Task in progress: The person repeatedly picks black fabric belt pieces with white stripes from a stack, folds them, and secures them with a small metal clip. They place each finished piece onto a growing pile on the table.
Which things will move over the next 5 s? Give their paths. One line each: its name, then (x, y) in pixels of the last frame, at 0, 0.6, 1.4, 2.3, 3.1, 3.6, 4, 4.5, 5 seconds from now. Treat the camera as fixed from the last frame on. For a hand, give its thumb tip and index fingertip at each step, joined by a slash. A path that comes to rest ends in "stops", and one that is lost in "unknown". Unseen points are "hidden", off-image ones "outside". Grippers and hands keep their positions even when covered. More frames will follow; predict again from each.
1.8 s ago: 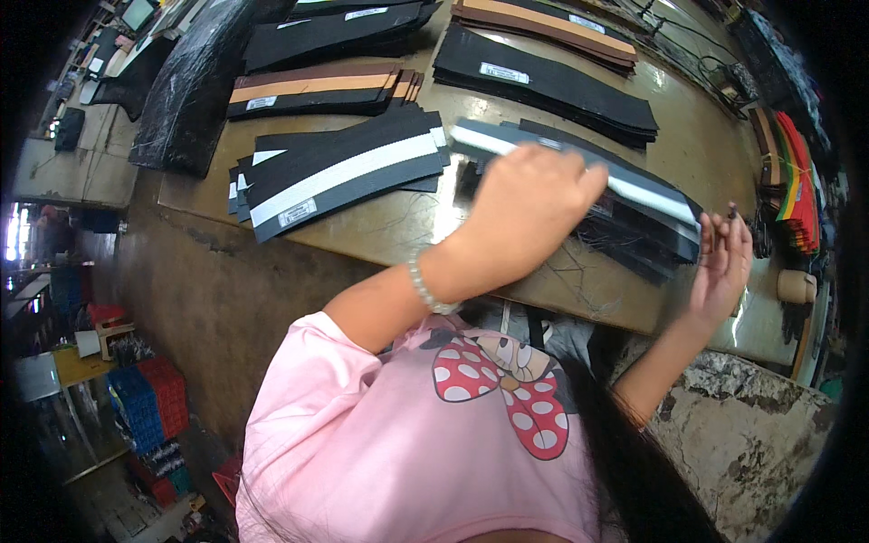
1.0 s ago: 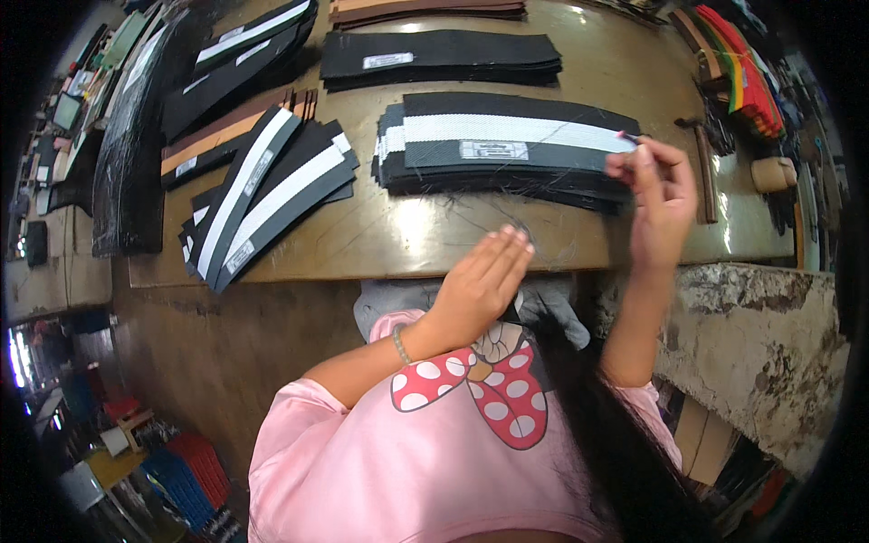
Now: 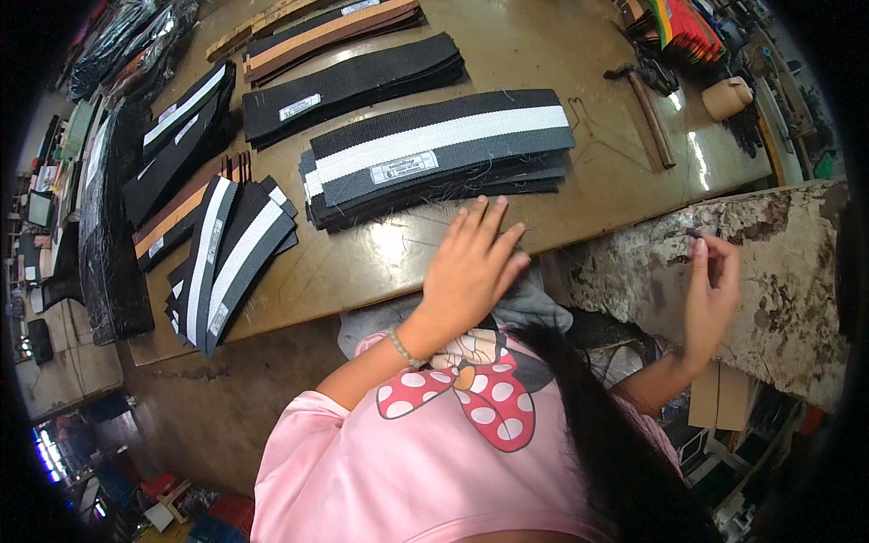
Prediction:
small purple seam ripper: (695, 235) (651, 101) (495, 171) (541, 133) (515, 182) (546, 159) (389, 154) (378, 164) (674, 100)
left hand: (519, 259)/(521, 224) (555, 276)/(576, 258) (468, 207)/(468, 197) (495, 189)/(502, 177) (508, 227)/(506, 219) (564, 310)/(576, 295) (361, 184)/(347, 167) (349, 183)/(342, 181) (530, 248)/(548, 218)
right hand: (703, 243)/(703, 237) (658, 105)/(658, 104) (510, 168)/(508, 156) (553, 136)/(549, 128) (535, 179)/(534, 170) (556, 152)/(554, 141) (409, 157)/(413, 144) (393, 164)/(399, 154) (667, 100)/(669, 107)

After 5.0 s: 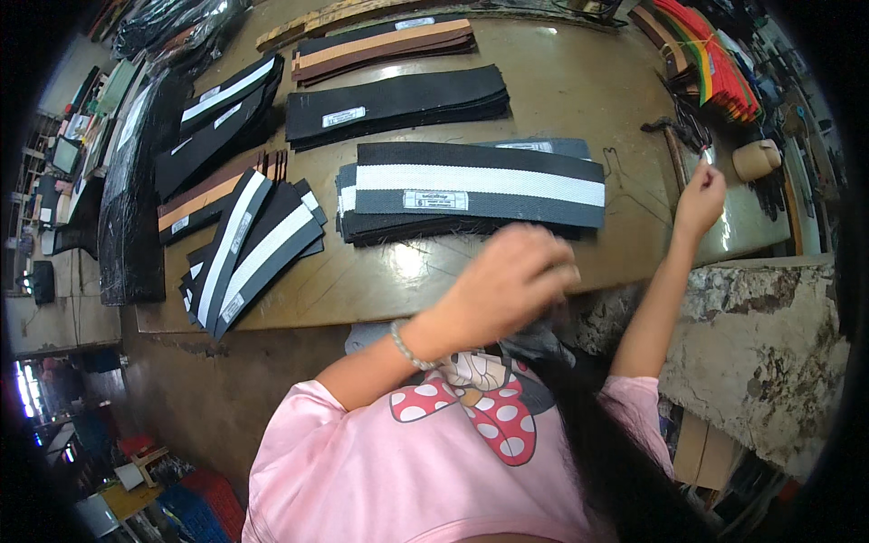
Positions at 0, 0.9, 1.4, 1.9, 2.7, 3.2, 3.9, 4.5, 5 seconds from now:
small purple seam ripper: (705, 159) (584, 117) (426, 154) (418, 162) (426, 146) (418, 156) (579, 110) (557, 154) (531, 149)
left hand: (545, 291)/(567, 266) (398, 202)/(388, 171) (405, 181)/(394, 179) (386, 176)/(379, 177) (365, 168)/(362, 165) (409, 226)/(407, 210) (461, 252)/(468, 236) (541, 314)/(553, 301) (574, 337)/(590, 325)
right hand: (699, 159)/(699, 166) (605, 125)/(598, 122) (445, 156)/(450, 154) (439, 164)/(443, 158) (445, 152)/(452, 154) (436, 158)/(444, 160) (581, 115)/(571, 118) (564, 155)/(566, 158) (542, 152)/(546, 152)

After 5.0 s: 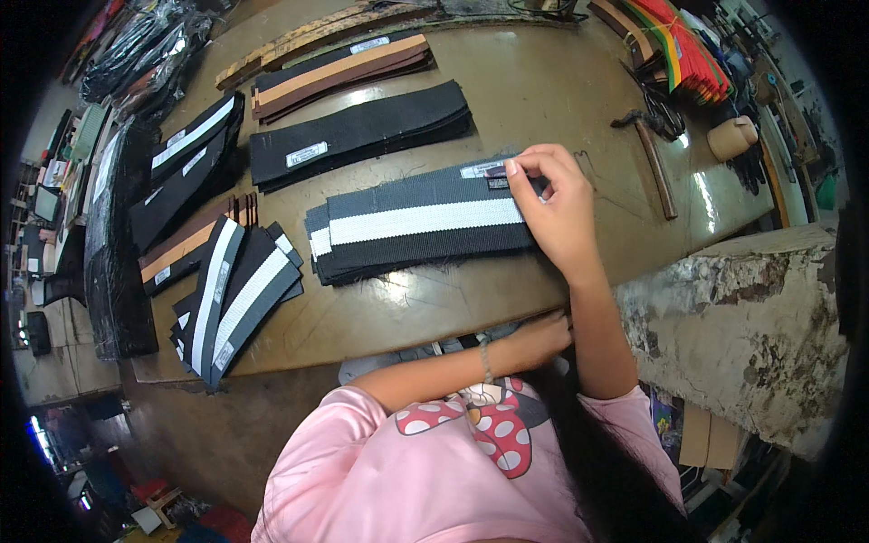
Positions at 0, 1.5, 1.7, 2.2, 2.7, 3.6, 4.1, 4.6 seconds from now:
small purple seam ripper: (497, 171) (629, 119) (631, 116) (627, 122) stops
black and grey strap with white stripe: (445, 217) (236, 287) (240, 289) (246, 300) (254, 307) hidden hidden hidden
stack of trimmed white-striped straps: (251, 300) (244, 298) (246, 298) (243, 314) (250, 322) (277, 349) (314, 346) (327, 340)
left hand: (565, 342)/(579, 328) (250, 349)/(207, 265) (250, 350)/(209, 264) (255, 348)/(215, 297) (263, 354)/(227, 295) (284, 363)/(284, 335) (337, 360)/(329, 332) (298, 367)/(290, 345)
right hand: (510, 167)/(514, 167) (637, 122)/(632, 125) (641, 116)/(645, 122) (633, 139)/(622, 131) (358, 342)/(347, 313) (389, 368)/(371, 272) (401, 346)/(407, 276) (430, 333)/(417, 263)

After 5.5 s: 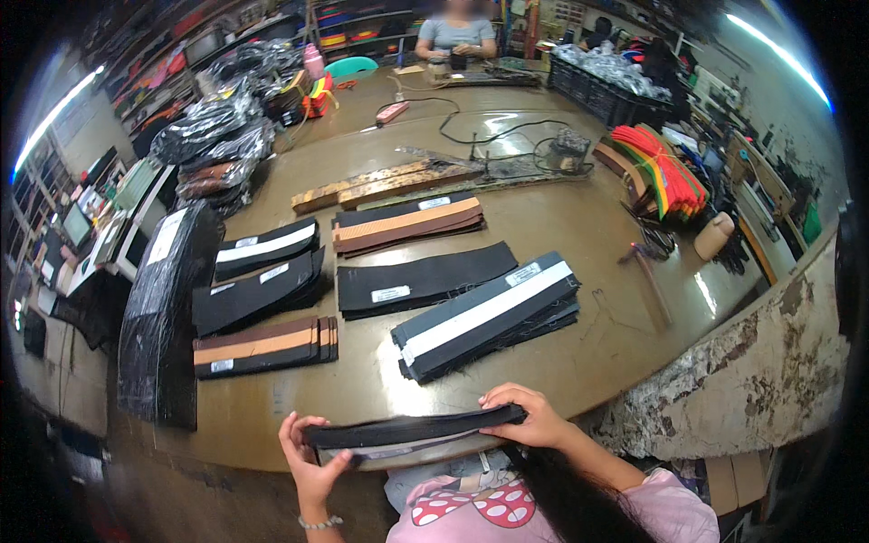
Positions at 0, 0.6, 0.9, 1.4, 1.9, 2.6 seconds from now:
stack of trimmed white-striped straps: (414, 432) (426, 422) (433, 421) (329, 328) (264, 240) (244, 246)
left hand: (354, 453)/(293, 412) (380, 437)/(301, 402) (388, 438)/(318, 393) (240, 344)/(215, 308) (238, 322)/(222, 312) (285, 308)/(279, 292)
right hand: (487, 434)/(484, 380) (501, 432)/(506, 406) (503, 429)/(517, 389) (427, 312)/(436, 268) (303, 221)/(318, 223) (276, 265)/(266, 211)

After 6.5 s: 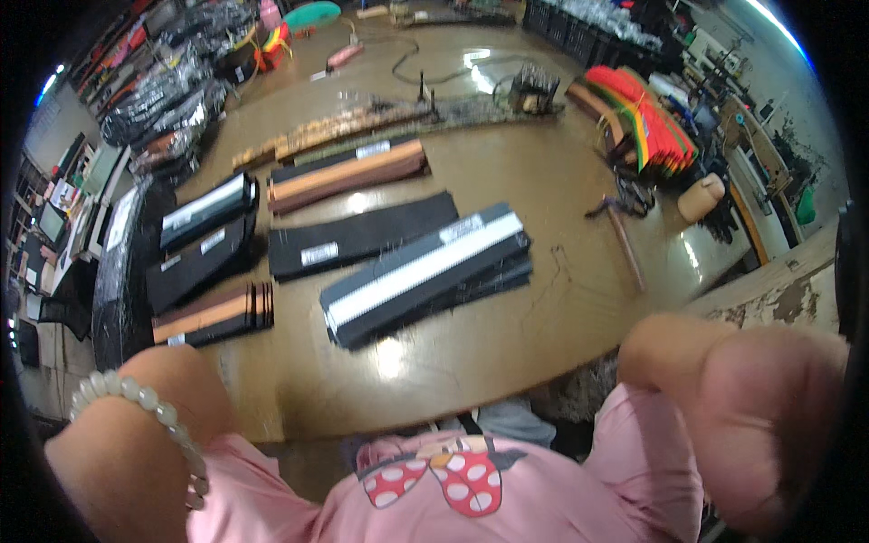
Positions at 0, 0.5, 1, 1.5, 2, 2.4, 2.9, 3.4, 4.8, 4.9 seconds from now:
small purple seam ripper: (600, 208) (600, 208) (600, 208) (600, 208) (604, 203) (600, 187) (489, 256) (481, 256) (529, 246) (473, 258)
stack of white-striped straps with loose threads: (428, 273) (428, 273) (428, 273) (421, 312) stops

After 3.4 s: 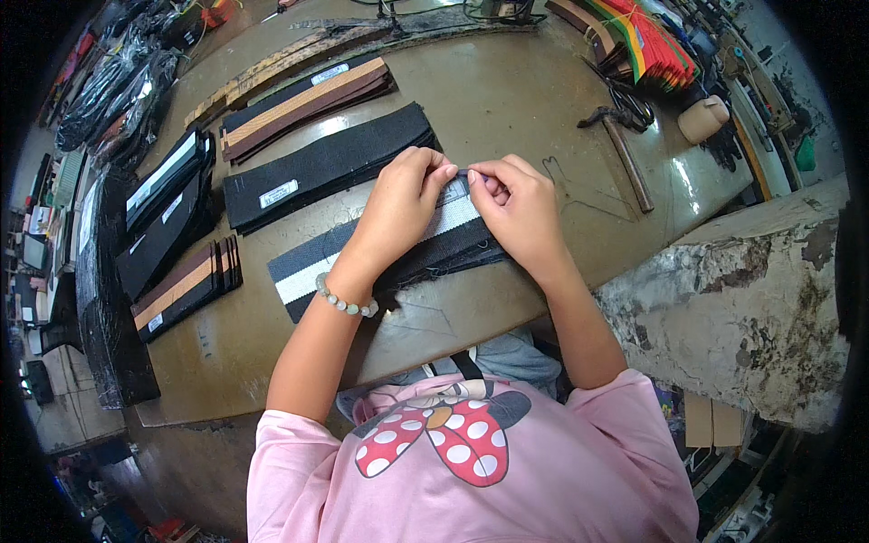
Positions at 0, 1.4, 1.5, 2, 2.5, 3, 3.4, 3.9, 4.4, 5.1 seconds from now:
small purple seam ripper: (462, 172) (516, 156) (451, 174) (356, 220) (373, 195) (377, 208) (376, 209) (368, 209) (345, 212) (354, 192)
left hand: (451, 169)/(441, 166) (418, 265)/(405, 241) (337, 248)/(316, 224) (330, 228)/(324, 228) (327, 218)/(320, 219) (348, 208)/(341, 207) (348, 196)/(342, 198) (340, 187)/(341, 192) (316, 179)/(325, 186) (334, 227)/(323, 221)
right hand: (474, 177)/(474, 171) (517, 163)/(511, 157) (463, 180)/(458, 171) (363, 223)/(362, 214) (372, 204)/(373, 197) (385, 209)/(389, 205) (382, 215)/(383, 209) (375, 214)/(374, 204) (351, 217)/(353, 210) (362, 201)/(363, 194)

